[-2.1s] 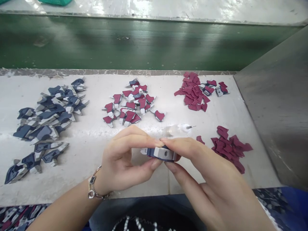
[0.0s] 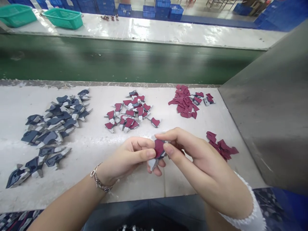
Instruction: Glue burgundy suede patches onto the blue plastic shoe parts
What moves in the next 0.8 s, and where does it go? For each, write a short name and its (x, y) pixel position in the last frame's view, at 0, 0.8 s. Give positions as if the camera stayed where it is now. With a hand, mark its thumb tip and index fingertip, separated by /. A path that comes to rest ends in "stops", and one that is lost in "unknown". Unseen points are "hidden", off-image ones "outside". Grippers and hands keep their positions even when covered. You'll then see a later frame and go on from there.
left hand: (159, 153)/(164, 158) (83, 115)/(78, 109)
right hand: (164, 146)/(158, 152) (165, 139)/(163, 133)

